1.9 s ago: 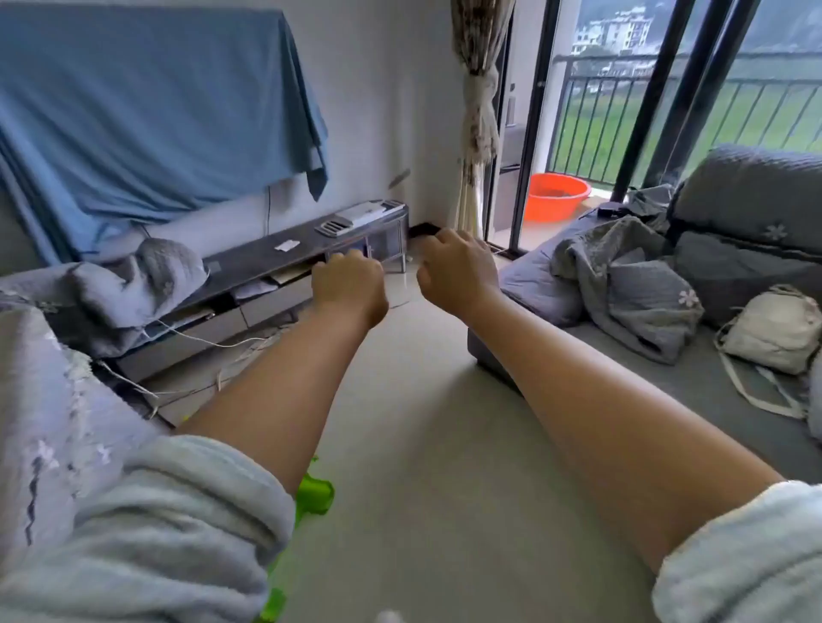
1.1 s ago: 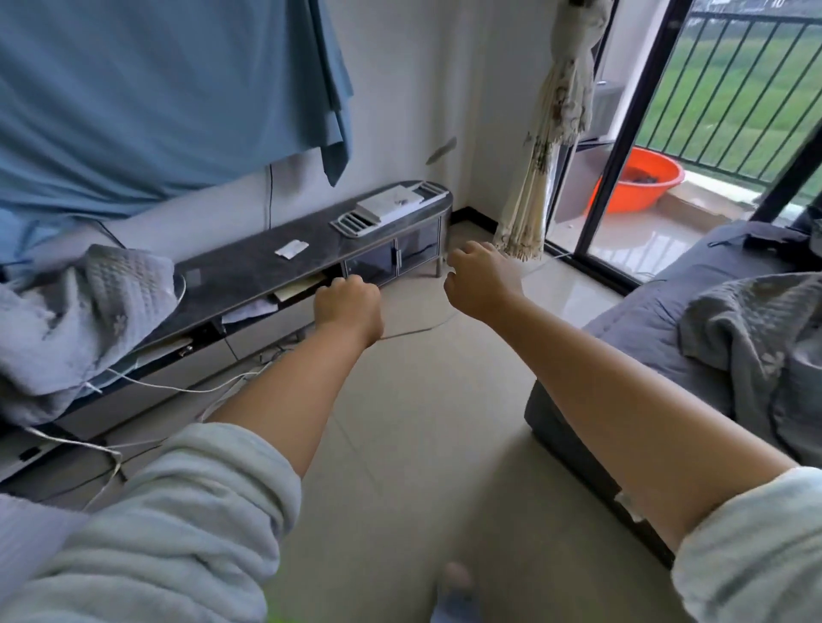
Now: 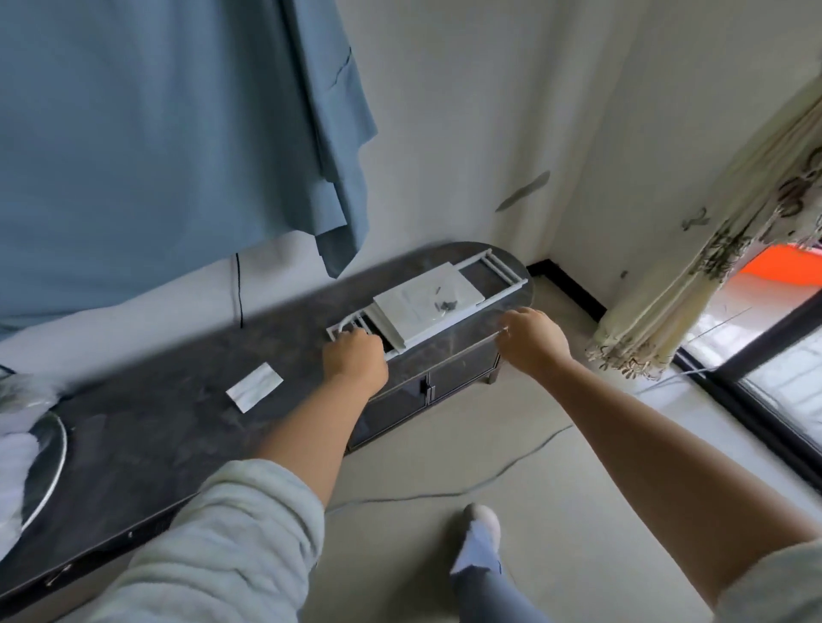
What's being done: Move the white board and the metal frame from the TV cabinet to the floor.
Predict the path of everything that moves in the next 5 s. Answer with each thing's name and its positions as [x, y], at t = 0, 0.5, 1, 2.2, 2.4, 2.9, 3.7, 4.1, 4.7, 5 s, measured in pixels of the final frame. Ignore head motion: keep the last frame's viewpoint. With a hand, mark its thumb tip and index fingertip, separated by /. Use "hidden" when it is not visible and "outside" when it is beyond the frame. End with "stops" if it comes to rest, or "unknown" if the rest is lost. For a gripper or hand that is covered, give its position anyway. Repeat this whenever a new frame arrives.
clear plastic bag of screws: [433, 301] [433, 301] [433, 301] [408, 304] [417, 309] [385, 300] outside outside outside hidden
white rectangular board: [428, 302] [428, 302] [428, 302] [430, 303] [437, 306] [426, 294] outside outside outside outside
left hand: [372, 352]/[369, 349] [403, 306]/[398, 308] [405, 324]/[404, 310] [411, 332]/[410, 316] [400, 321]/[403, 319] [394, 336]/[399, 334] outside outside outside unknown
right hand: [507, 335]/[501, 327] [482, 282]/[484, 287] [464, 306]/[457, 299] [467, 319]/[455, 307] [491, 326]/[473, 319] [469, 297]/[460, 293] [487, 619]/outside outside outside outside

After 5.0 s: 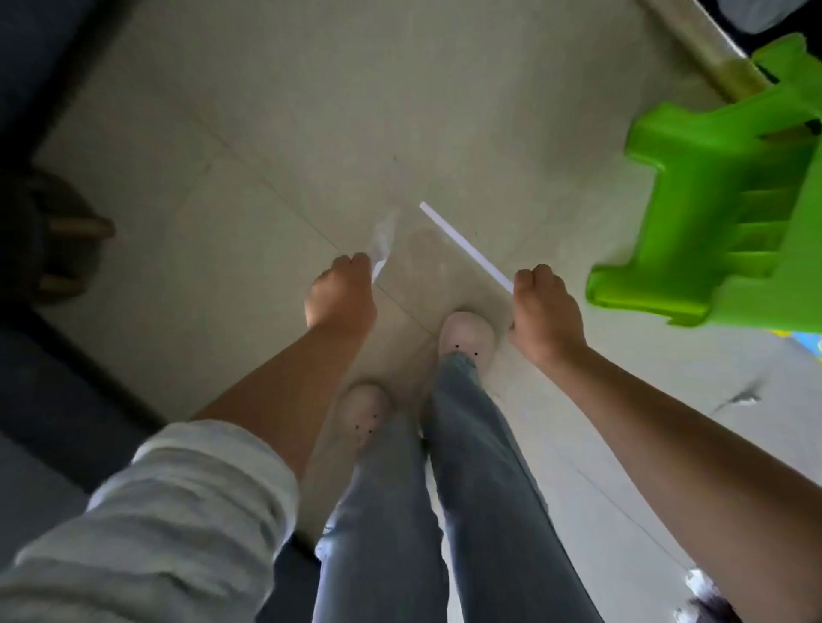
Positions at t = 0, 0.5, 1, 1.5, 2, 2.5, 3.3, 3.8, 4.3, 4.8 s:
clear plastic bag of screws: [380, 247] [348, 188] [344, 239] stops
white rectangular board: [501, 279] [471, 188] [462, 200] [458, 194] stops
left hand: [348, 284]/[351, 271] [315, 224]/[327, 203] [370, 271]/[374, 261] [411, 224]/[420, 211] [649, 251]/[659, 243] outside outside outside outside outside
right hand: [540, 339]/[528, 310] [487, 246]/[482, 218] [445, 247]/[446, 232] [450, 231]/[461, 219] [699, 348]/[731, 326] outside outside outside outside outside

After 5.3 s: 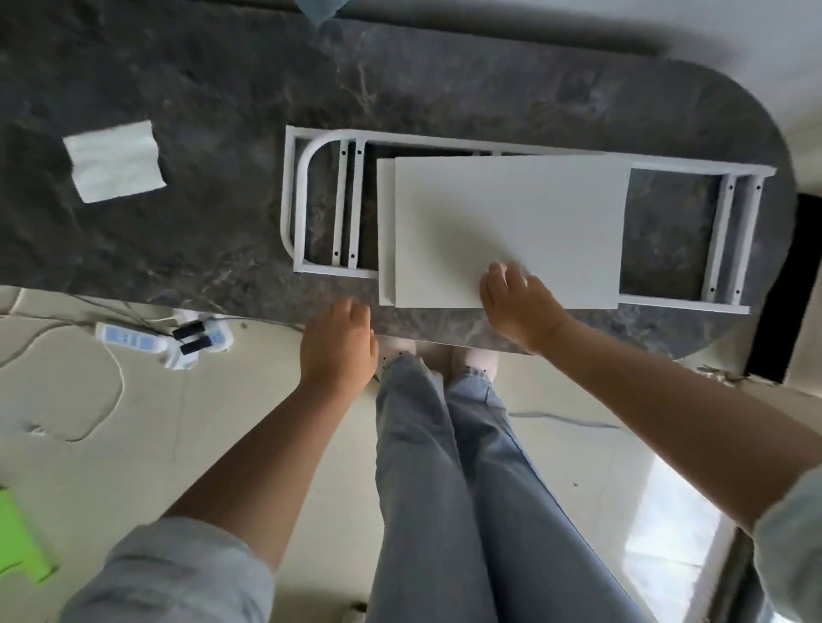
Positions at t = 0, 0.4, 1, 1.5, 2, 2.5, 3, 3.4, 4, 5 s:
white rectangular board: [509, 231] [511, 234] [596, 215] [604, 202] [647, 186] [333, 309] [72, 619] outside outside outside
white rectangular board: [387, 233] [387, 233] [387, 233] [478, 230] [460, 238] [182, 478] outside outside outside outside
left hand: [360, 343]/[354, 327] [347, 350]/[342, 334] [415, 320]/[425, 302] [405, 290]/[422, 283] [380, 291]/[379, 272] [117, 507]/[116, 482] outside outside outside outside
right hand: [506, 294]/[506, 297] [514, 286]/[508, 284] [623, 285]/[624, 255] [610, 269]/[613, 258] [690, 225]/[705, 171] [311, 372]/[294, 308] outside outside outside outside

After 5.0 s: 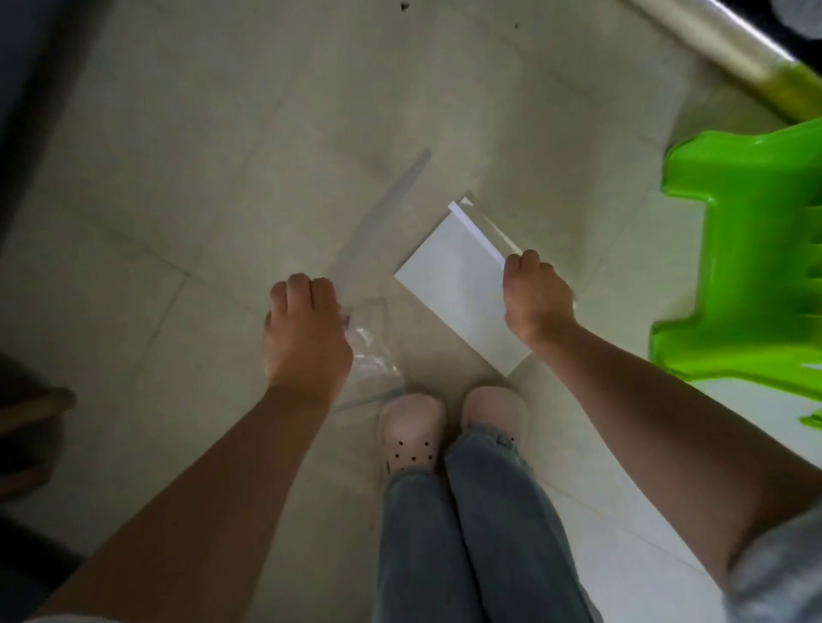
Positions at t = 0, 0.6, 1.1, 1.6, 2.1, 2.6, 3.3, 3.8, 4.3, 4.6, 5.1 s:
white rectangular board: [506, 259] [480, 270] [478, 203] stops
white rectangular board: [353, 251] [380, 239] [502, 250] [502, 285] [521, 317] stops
left hand: [319, 340]/[321, 312] [321, 288]/[329, 282] [468, 250]/[480, 263] [448, 301]/[462, 293] [771, 301]/[813, 292] outside unknown
right hand: [526, 297]/[519, 267] [472, 261]/[484, 208] [603, 329]/[588, 291] [529, 346]/[525, 327] outside outside unknown

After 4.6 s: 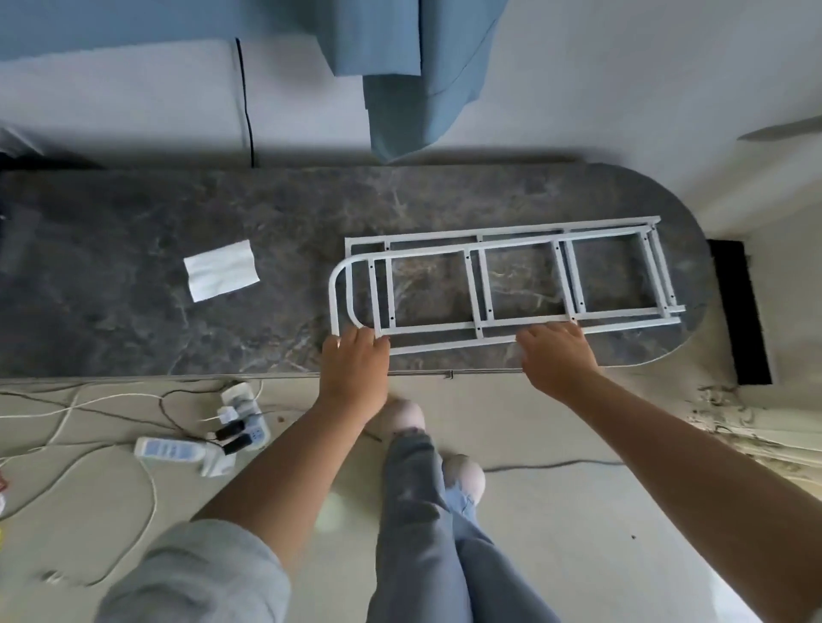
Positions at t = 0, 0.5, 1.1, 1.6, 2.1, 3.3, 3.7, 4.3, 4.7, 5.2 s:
white ladder-like metal frame: [507, 290] [507, 290] [503, 292] [511, 252] [516, 242] outside outside outside outside outside
white ladder-like metal frame: [509, 276] [509, 276] [509, 276] [509, 276] [495, 268] outside outside outside outside outside
left hand: [376, 357]/[379, 341] [353, 367]/[356, 354] [359, 364]/[363, 349] [397, 379]/[399, 362] [393, 362]/[405, 347] outside outside outside outside outside
right hand: [524, 347]/[522, 336] [500, 347]/[498, 340] [502, 349]/[494, 331] [508, 289]/[473, 260] [494, 272]/[492, 269] outside outside outside outside outside

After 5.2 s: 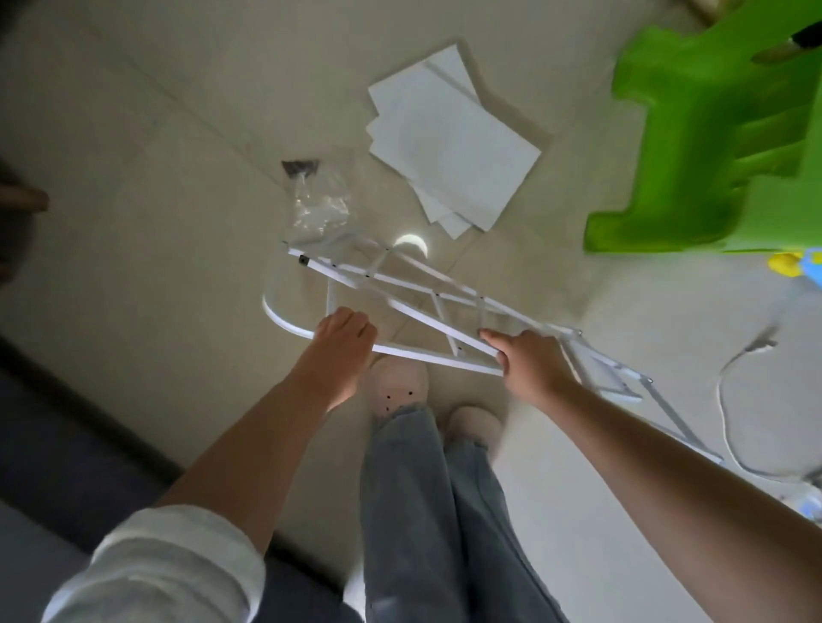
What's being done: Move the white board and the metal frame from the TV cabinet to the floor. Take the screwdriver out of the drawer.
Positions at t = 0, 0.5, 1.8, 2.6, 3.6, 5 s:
white ladder-like metal frame: [501, 331] [454, 340] [672, 598] hidden hidden hidden
white ladder-like metal frame: [450, 331] [452, 352] [677, 586] hidden hidden hidden
left hand: [331, 377]/[355, 351] [332, 404]/[350, 388] [778, 545]/outside outside outside outside
right hand: [498, 343]/[474, 314] [447, 372]/[424, 349] outside outside outside outside

